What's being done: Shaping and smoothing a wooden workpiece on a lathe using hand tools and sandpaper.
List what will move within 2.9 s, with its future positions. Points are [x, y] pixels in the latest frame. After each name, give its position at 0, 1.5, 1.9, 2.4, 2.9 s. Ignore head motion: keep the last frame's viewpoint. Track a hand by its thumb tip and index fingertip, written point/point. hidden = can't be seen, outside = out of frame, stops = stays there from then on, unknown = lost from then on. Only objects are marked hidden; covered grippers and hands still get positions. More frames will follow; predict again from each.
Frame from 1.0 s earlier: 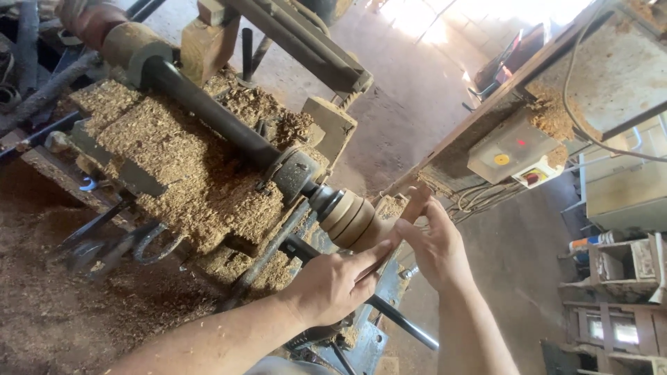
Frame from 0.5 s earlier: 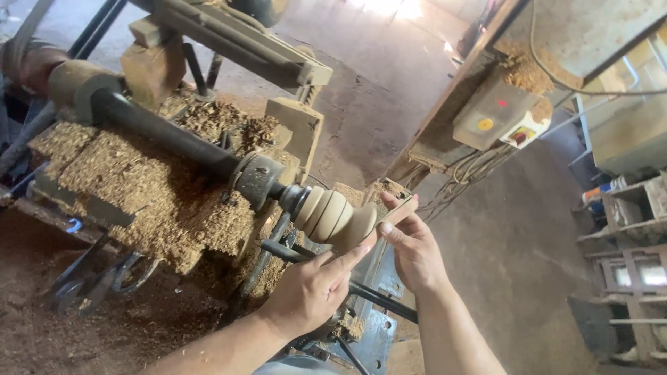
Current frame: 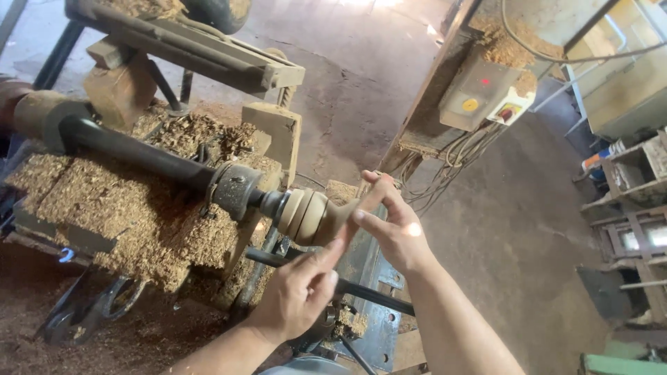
reddish-brown sandpaper strip: [364, 207] [372, 251] [351, 245] [350, 238] [349, 235]
left hand: [332, 275]/[340, 239] [374, 294]/[377, 266] [354, 332]/[363, 304] [348, 336]/[359, 311] [357, 341]/[366, 321]
right hand: [356, 212]/[362, 191] [379, 275]/[385, 254] [350, 274]/[354, 247] [353, 266]/[362, 242] [355, 263]/[359, 239]

